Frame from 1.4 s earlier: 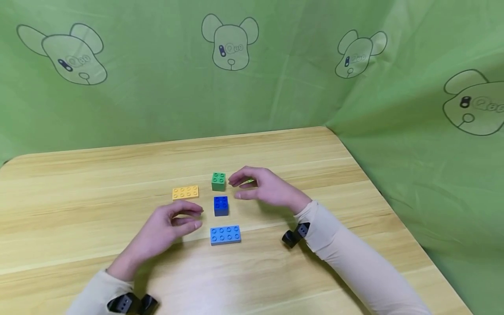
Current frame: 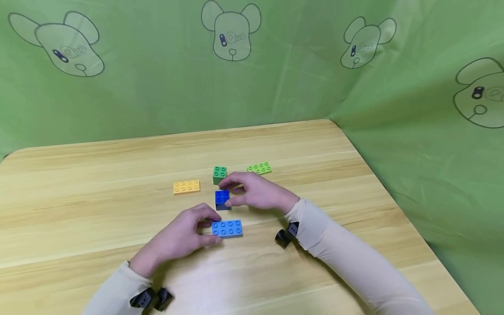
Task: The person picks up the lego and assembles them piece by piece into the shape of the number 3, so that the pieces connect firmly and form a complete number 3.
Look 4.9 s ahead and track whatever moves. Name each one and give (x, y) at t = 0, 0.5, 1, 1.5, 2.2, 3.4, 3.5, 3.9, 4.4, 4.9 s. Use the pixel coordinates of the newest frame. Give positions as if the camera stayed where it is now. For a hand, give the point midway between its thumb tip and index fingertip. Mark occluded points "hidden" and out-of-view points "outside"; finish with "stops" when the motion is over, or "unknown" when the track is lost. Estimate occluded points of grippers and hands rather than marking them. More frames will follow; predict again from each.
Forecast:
dark blue square brick: (223, 199) (223, 199) (227, 198) (231, 200) (234, 207) (235, 219) stops
right hand: (235, 194) (234, 196) (238, 194) (242, 196) (245, 205) (246, 219) stops

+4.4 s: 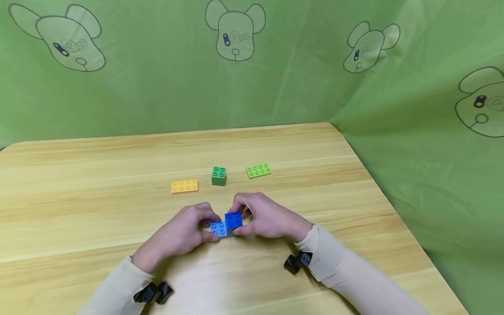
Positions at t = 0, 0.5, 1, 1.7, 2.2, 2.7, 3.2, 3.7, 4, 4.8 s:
left hand: (233, 230) (233, 226) (223, 201) (209, 189) (200, 183) (195, 182) (196, 186) (196, 187) stops

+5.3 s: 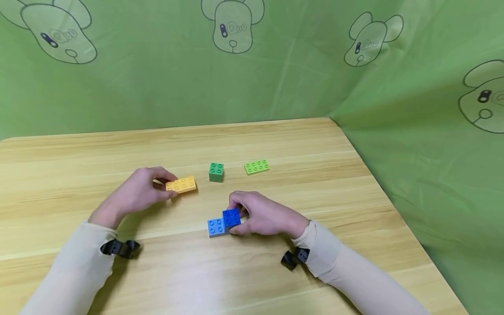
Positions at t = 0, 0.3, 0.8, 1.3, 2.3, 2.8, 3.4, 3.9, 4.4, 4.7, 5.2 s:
yellow flat rectangular brick: (181, 186) (183, 187) (188, 192) (193, 195) (198, 196) (207, 205) (216, 210) (220, 213) (223, 216) stops
left hand: (190, 187) (192, 190) (196, 195) (202, 198) (206, 201) (215, 209) (224, 214) (228, 217) (231, 221) stops

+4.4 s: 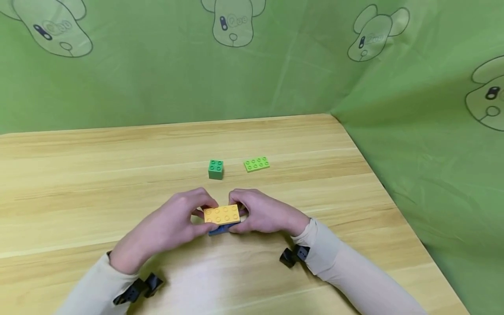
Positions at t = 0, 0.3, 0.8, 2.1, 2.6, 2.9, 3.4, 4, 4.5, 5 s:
left hand: (230, 219) (231, 218) (233, 218) (233, 218) (232, 214) (227, 199) (223, 179) (224, 171) (224, 164) (228, 165)

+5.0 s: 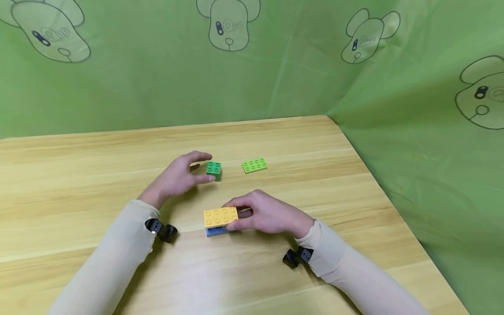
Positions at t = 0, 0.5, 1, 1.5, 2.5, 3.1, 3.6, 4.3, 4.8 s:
green square brick: (213, 171) (213, 171) (212, 172) (211, 177) (209, 179) (214, 184) (220, 190) (226, 200) (228, 204)
left hand: (226, 167) (228, 169) (226, 169) (224, 172) (224, 177) (229, 182) (234, 190) (240, 200) (242, 205)

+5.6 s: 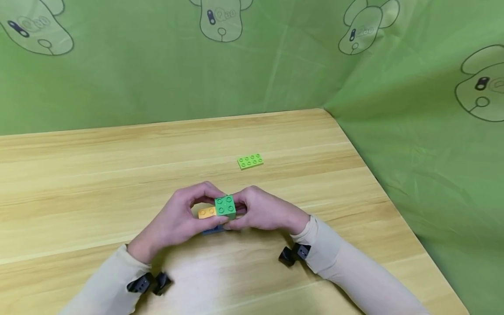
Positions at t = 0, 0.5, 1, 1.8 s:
left hand: (240, 210) (240, 210) (240, 211) (245, 158)

